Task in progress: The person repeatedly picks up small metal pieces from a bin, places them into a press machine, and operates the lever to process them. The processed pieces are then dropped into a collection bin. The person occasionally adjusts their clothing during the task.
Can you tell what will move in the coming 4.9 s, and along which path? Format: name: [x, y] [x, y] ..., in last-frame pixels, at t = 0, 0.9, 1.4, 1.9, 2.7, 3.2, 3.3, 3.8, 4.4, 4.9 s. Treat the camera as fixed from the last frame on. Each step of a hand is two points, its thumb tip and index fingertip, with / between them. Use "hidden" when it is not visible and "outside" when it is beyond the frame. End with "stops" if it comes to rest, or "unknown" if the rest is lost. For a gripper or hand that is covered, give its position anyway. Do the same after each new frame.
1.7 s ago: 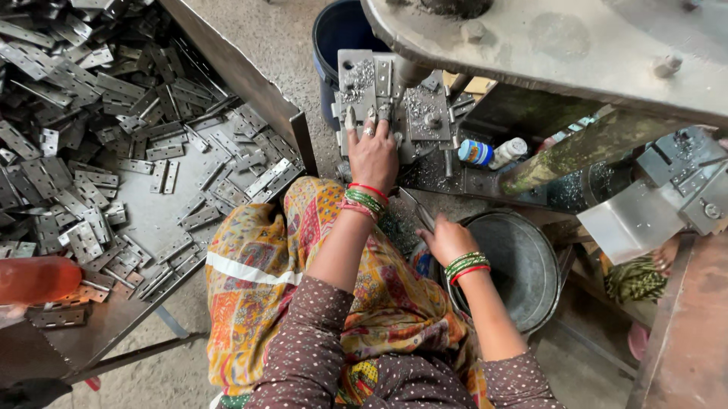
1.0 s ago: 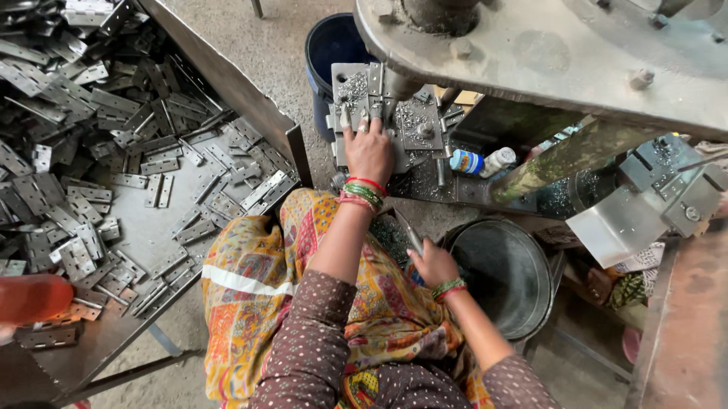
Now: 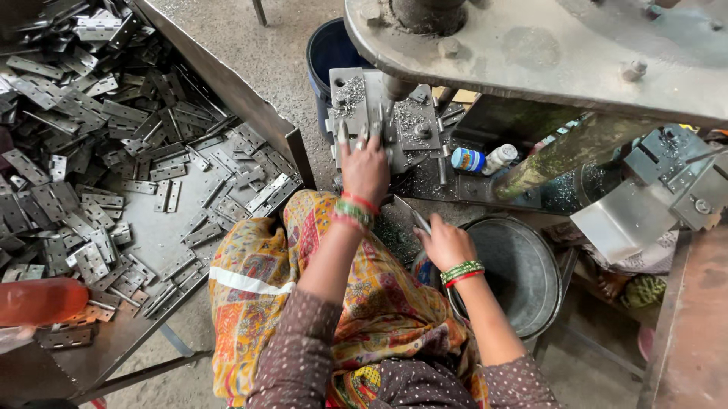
steel press lever handle: [422, 224] [422, 221] [417, 233] [420, 226] [415, 236] [418, 211] [408, 208] [406, 205] [410, 214] [424, 224]
steel hinge: [387, 130] [385, 143] [379, 127] [377, 117] [377, 96] stops
steel hinge: hidden hidden hidden hidden hidden hidden hidden [216, 215] [239, 170] [360, 143]
left hand: [383, 154]/[381, 157] [381, 170]/[373, 148] [383, 154]/[381, 150] [385, 141]/[384, 144] [383, 134]/[381, 136] [258, 182]/[253, 168] [210, 214]/[198, 195] [217, 225]/[211, 207] [230, 194]/[228, 165] [351, 167]/[356, 148]
right hand: [418, 232]/[434, 229] [417, 228]/[429, 219] [412, 243]/[425, 239] [413, 240]/[434, 234] [408, 242]/[424, 244] [435, 219]/[448, 213] [431, 214]/[442, 200] [435, 216]/[449, 202] [423, 226]/[435, 212] [417, 233]/[428, 218]

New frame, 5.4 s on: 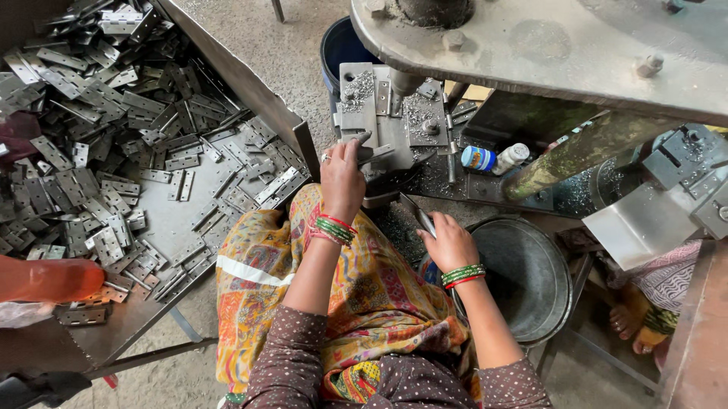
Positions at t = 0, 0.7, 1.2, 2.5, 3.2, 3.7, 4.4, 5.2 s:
steel press lever handle: [425, 220] [431, 237] [431, 237] [431, 237] [420, 222] [420, 222] [416, 229] [420, 221]
steel hinge: [389, 98] [389, 98] [389, 98] [389, 98] [389, 98] [381, 81] [379, 69] hidden
steel hinge: [374, 153] [425, 220] [419, 221] [390, 160] [383, 122] [383, 113] [381, 92] hidden
left hand: [351, 170]/[357, 139] [414, 237]/[404, 203] [409, 246]/[418, 213] [398, 182]/[399, 163] [388, 149]/[385, 146] [389, 137]/[389, 130] [383, 126]/[383, 123] [392, 176]/[393, 164]
right hand: [419, 231]/[431, 215] [446, 213]/[441, 209] [434, 219]/[433, 211] [448, 208]/[436, 207] [416, 239]/[435, 239] [419, 240]/[437, 231] [414, 245]/[430, 239] [415, 235]/[435, 229]

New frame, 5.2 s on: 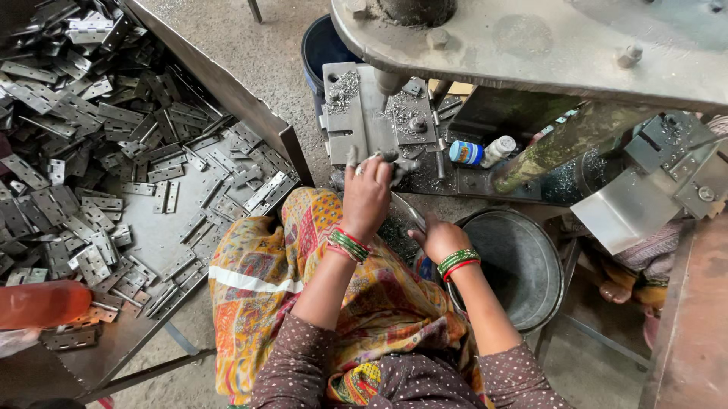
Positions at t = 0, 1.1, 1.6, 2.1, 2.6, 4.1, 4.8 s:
steel press lever handle: [416, 219] [419, 219] [414, 232] [416, 233] [418, 223] [438, 194] [454, 193]
steel hinge: [394, 165] [375, 125] [373, 120] [372, 108] [373, 98] [378, 82] [378, 82]
heap of steel hinges: hidden hidden hidden hidden [90, 248] [103, 259] [82, 228]
left hand: [384, 175]/[385, 163] [379, 145]/[377, 137] [378, 147]/[377, 141] [379, 136]/[378, 134] [377, 130]/[377, 129] [159, 256]/[127, 264] [113, 198]/[80, 212]
right hand: [410, 232]/[429, 224] [412, 233]/[434, 226] [406, 239]/[422, 237] [409, 239]/[425, 238] [413, 236]/[431, 230] [437, 210]/[460, 209] [452, 210]/[472, 209]

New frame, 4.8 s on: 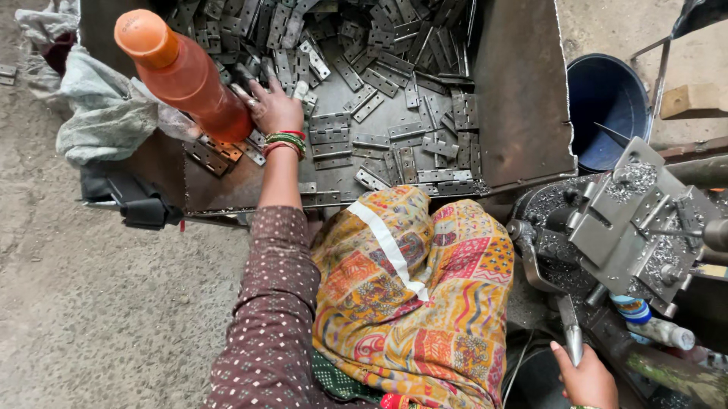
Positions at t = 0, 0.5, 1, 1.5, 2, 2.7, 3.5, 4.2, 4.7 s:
steel press lever handle: [572, 339] [573, 340] [573, 348] [562, 341] [553, 336] [531, 332] [530, 330] [528, 331] [510, 334]
steel hinge: [652, 212] [652, 212] [652, 212] [652, 212] [652, 212] [652, 212] [652, 212] [652, 212] [635, 216]
heap of steel hinges: [284, 100] [358, 98] [370, 115] [379, 143] [380, 175] stops
steel hinge: hidden hidden hidden hidden [344, 164] [543, 221] [557, 252] [590, 234] [593, 234]
left hand: [308, 78]/[272, 63] [391, 145]/[385, 119] [362, 71]/[344, 52] [385, 126]/[374, 100] [344, 162]/[345, 153] [508, 224]/[522, 198] [541, 289]/[544, 260] [570, 261]/[567, 247] [576, 260]/[573, 251]
right hand: [551, 345]/[565, 357] [553, 347]/[565, 358] [553, 350]/[568, 362] [546, 346]/[561, 359] [538, 341]/[552, 349] [515, 337]/[533, 345] [511, 336]/[533, 344] [513, 336]/[535, 342] [497, 335]/[508, 343]

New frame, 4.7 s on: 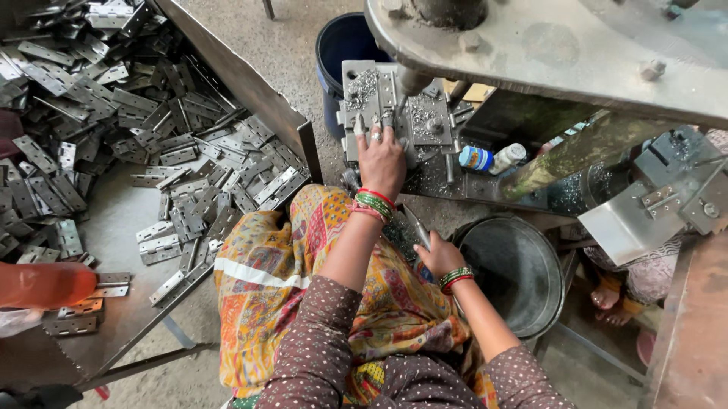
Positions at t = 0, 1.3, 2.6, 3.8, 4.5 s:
steel press lever handle: [422, 233] [424, 222] stops
steel hinge: [388, 90] [384, 70] hidden hidden hidden
steel hinge: [388, 122] [384, 98] hidden hidden hidden
steel hinge: hidden hidden [399, 140] [390, 132] [388, 116]
left hand: [395, 147]/[392, 143] [387, 129]/[387, 132] [391, 159]/[391, 159] [398, 151]/[389, 141] [392, 143]/[391, 144]
right hand: [412, 242]/[429, 240] [414, 235]/[434, 232] [418, 226]/[435, 218] [418, 229]/[435, 215] [417, 236]/[437, 230]

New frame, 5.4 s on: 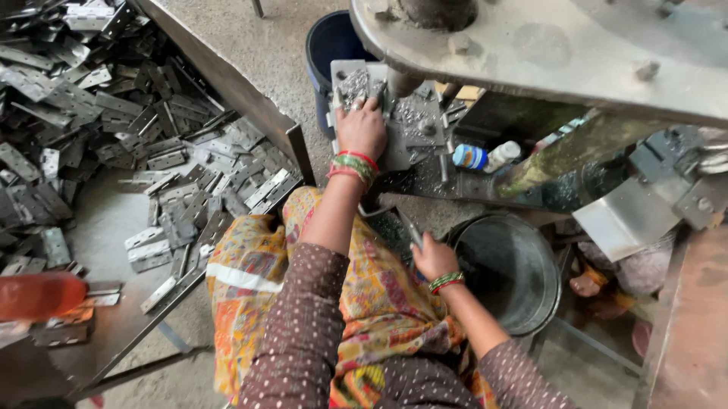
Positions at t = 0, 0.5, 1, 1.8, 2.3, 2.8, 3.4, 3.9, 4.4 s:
steel press lever handle: [414, 235] [434, 209] [435, 211] [428, 215] [439, 238] [439, 238] [439, 238] [439, 238] [425, 225]
steel hinge: hidden hidden [193, 250] [180, 234] [333, 223] [336, 229] [335, 222] [383, 149] [383, 123]
left hand: [374, 115]/[378, 115] [237, 183]/[217, 168] [214, 222]/[201, 215] [205, 226]/[183, 224] [329, 224]/[322, 217] [320, 238]/[309, 231] [332, 234]/[321, 227] [402, 179]/[406, 165] [393, 149]/[388, 145]
right hand: [407, 240]/[421, 232] [431, 226]/[450, 216] [433, 226]/[453, 216] [426, 221]/[439, 204] [340, 216]/[344, 214] [335, 216]/[343, 219] [344, 211]/[344, 213] [358, 222]/[353, 223] [436, 229]/[455, 206]

